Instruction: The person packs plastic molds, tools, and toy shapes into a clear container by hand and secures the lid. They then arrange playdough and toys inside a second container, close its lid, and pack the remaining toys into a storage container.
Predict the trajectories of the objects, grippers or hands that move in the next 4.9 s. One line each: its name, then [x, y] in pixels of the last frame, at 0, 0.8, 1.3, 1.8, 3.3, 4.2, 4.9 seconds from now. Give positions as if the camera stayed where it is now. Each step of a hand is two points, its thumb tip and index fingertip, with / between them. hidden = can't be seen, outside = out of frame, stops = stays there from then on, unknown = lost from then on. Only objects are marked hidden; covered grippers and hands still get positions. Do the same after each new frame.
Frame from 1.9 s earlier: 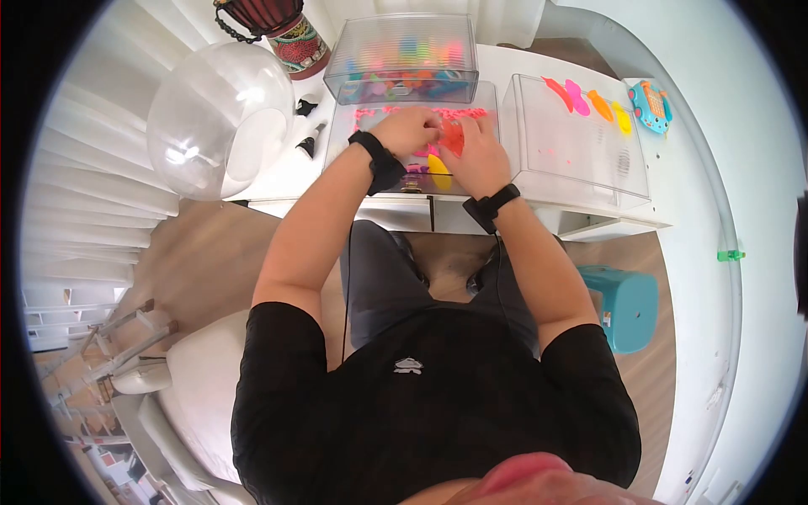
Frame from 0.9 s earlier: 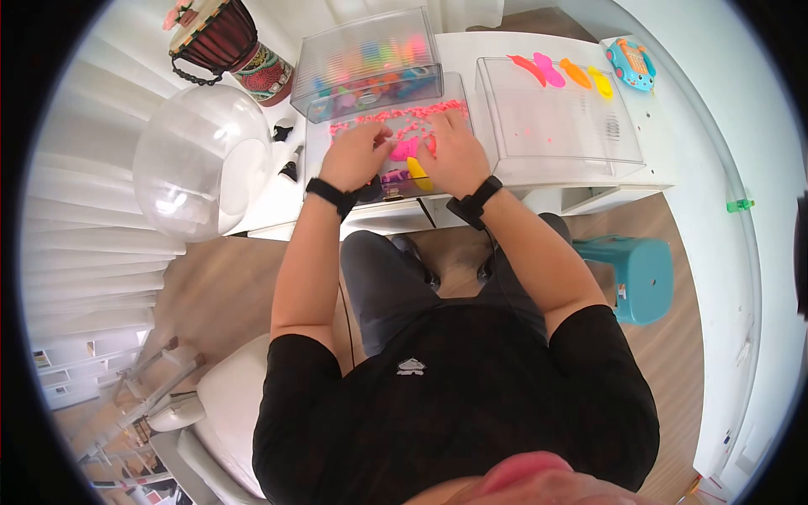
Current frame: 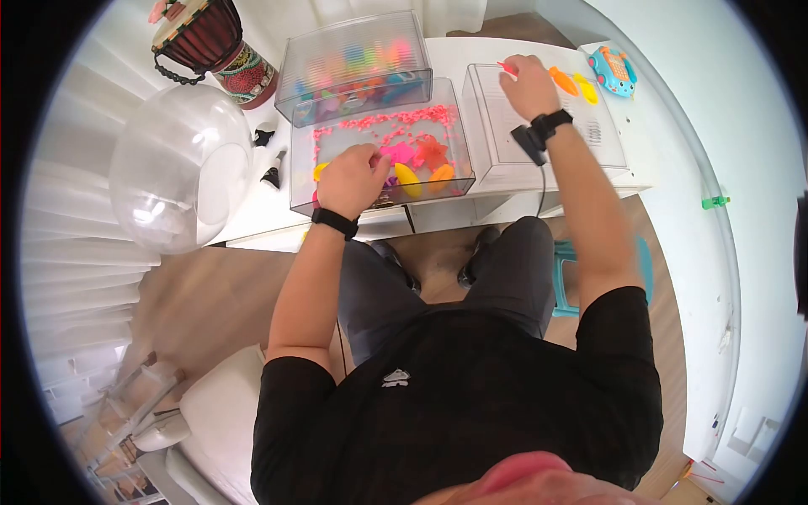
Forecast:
red chili-shaped plastic mold: [508, 68] [448, 90] [386, 153] [340, 148] [328, 149] stops
pink plastic mold: [538, 77] [538, 77] [538, 77] [538, 77] [538, 77] [534, 73] [468, 87]
left hand: [386, 158]/[376, 161] [385, 159]/[373, 143] [384, 163]/[381, 148] [323, 145]/[325, 136] [379, 161]/[370, 162] [379, 165]/[367, 168] [378, 163]/[360, 141]
right hand: [499, 73]/[505, 62] [454, 101]/[458, 99] [393, 160]/[399, 146] [395, 167]/[400, 148] [397, 165]/[398, 155] [535, 86]/[547, 79] [476, 107]/[478, 86]

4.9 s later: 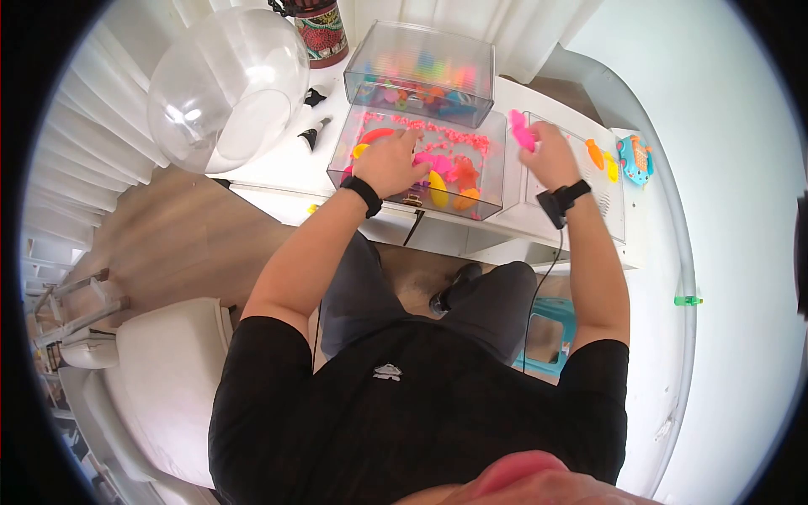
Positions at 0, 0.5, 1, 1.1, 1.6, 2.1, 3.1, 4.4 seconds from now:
pink plastic mold: [523, 130] [430, 155] [402, 132] [393, 116] [394, 121] stops
orange carrot-shaped plastic mold: [595, 154] [595, 154] [595, 154] [595, 154] [595, 154] [595, 154] [595, 154] [426, 169]
left hand: [426, 163]/[417, 138] [424, 154]/[416, 142] [397, 130]/[389, 123] [391, 113]/[383, 107] [396, 97]/[389, 96] [384, 101]/[380, 97] [416, 162]/[404, 161] [410, 150]/[403, 147]
right hand: [524, 149]/[531, 132] [434, 174]/[441, 150] [430, 170]/[441, 152] [427, 174]/[437, 157] [431, 172]/[440, 163] [432, 172]/[441, 164] [459, 161]/[458, 151] [426, 176]/[427, 158]

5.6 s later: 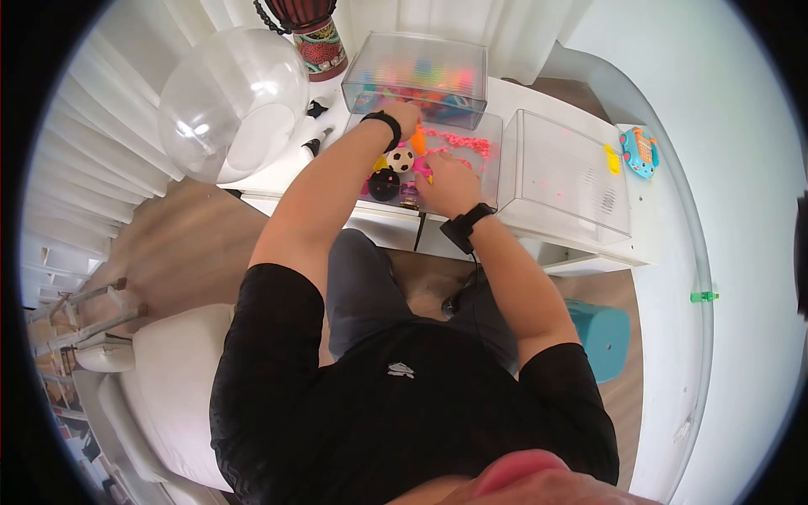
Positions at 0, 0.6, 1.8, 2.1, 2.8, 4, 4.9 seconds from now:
yellow plastic mold: [612, 159] [612, 159] [612, 154] [607, 154] [441, 152] [431, 135] [427, 144]
left hand: [410, 128]/[416, 121] [408, 152]/[406, 145] [412, 155]/[402, 155] [411, 158]/[402, 157] [411, 150]/[406, 150] [428, 120]/[429, 116] [396, 154]/[392, 144]
right hand: [419, 174]/[429, 164] [419, 175]/[425, 167] [608, 157]/[618, 153] [607, 163]/[614, 157] [447, 172]/[454, 153] [415, 193]/[433, 179] [414, 194]/[431, 178]

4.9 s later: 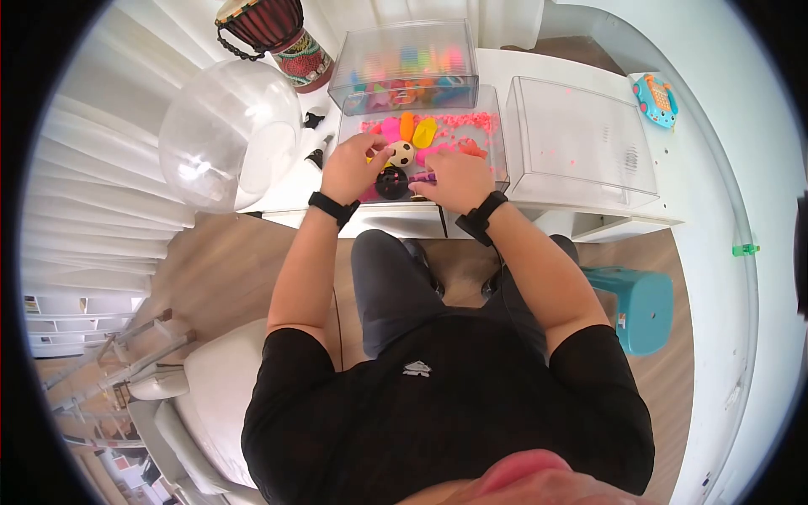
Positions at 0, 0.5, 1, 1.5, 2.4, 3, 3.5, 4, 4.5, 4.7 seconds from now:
right hand: [416, 188]/[432, 168] [416, 187]/[432, 168] [416, 190]/[435, 170] [416, 196]/[435, 177] [419, 189]/[433, 176] [420, 185]/[432, 173] [419, 184]/[432, 172] [421, 184]/[432, 172] [453, 171]/[456, 168] [458, 209]/[461, 204]

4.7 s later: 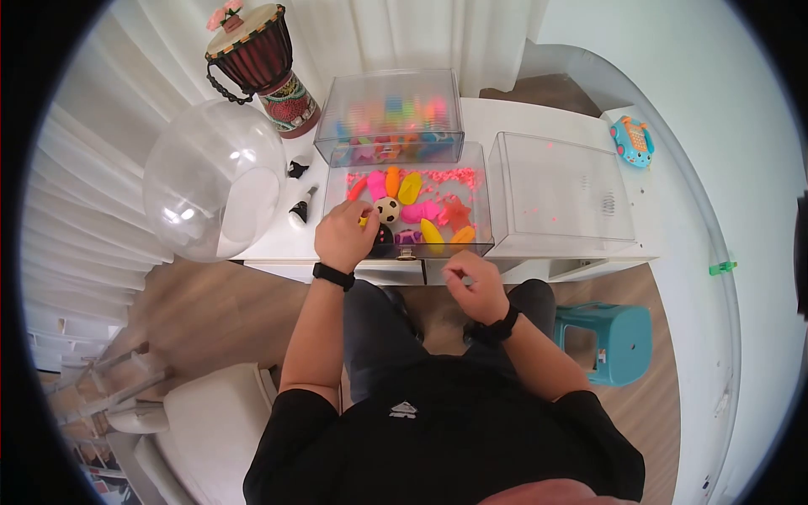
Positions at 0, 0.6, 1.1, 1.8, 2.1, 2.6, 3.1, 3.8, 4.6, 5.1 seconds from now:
clear plastic drawer of toys: [405, 203] [405, 203] [410, 207] [418, 258] [416, 291] [428, 309] [428, 307] [443, 289] [441, 286] [436, 285]
left hand: [373, 211]/[368, 210] [373, 214]/[369, 215] [355, 246]/[343, 231] [344, 324]/[345, 287] [356, 373]/[342, 319] [379, 387]/[357, 329] [374, 377]/[359, 314] [371, 342]/[371, 280] [372, 336]/[373, 276] [368, 333]/[368, 276]
right hand: [446, 274]/[449, 269] [411, 255]/[402, 263] [411, 255]/[402, 259] [433, 314]/[422, 318] [439, 347]/[431, 352] [458, 364]/[449, 361] [453, 367]/[446, 359] [453, 349]/[451, 332] [451, 343]/[440, 341] [451, 342]/[437, 341]

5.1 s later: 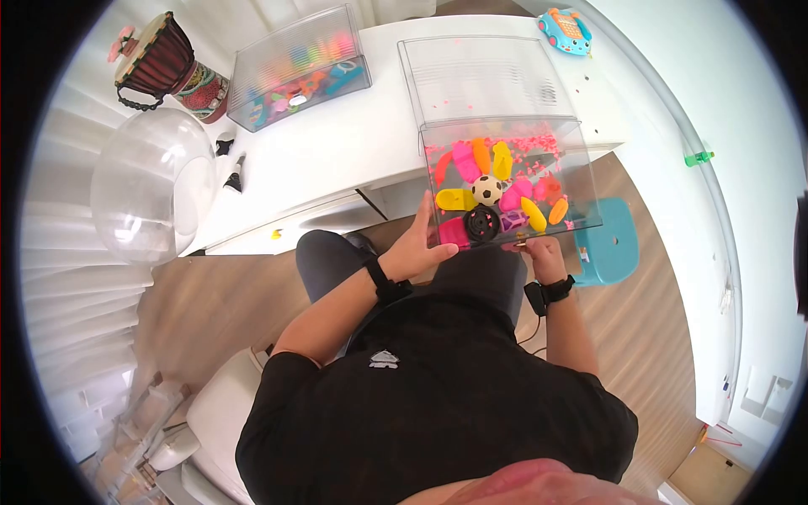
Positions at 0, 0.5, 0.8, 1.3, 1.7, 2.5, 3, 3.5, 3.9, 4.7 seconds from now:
clear plastic drawer of toys: [506, 183] [516, 161] [515, 135] [517, 109] [514, 95] [516, 97] [511, 78] [513, 61] [516, 48] [517, 44]
clear ribbed drawer case: [486, 93] [486, 93] [486, 93] [515, 98] [514, 88] [512, 88] [507, 69] [510, 52] [512, 40] [514, 36]
left hand: [455, 247]/[428, 192] [437, 204]/[424, 168] [459, 184]/[445, 130] [457, 166]/[459, 135] [449, 154]/[462, 134] [384, 272]/[384, 262] [389, 276]/[388, 266] [381, 279]/[379, 269] [379, 278]/[377, 269] [373, 276]/[371, 267]
right hand: [527, 239]/[512, 243] [542, 211]/[524, 217] [538, 183]/[522, 189] [541, 152]/[524, 161] [541, 138]/[522, 148] [538, 138]/[527, 146] [531, 114]/[523, 123] [529, 88]/[524, 96] [531, 71]/[526, 80] [531, 66]/[523, 74]

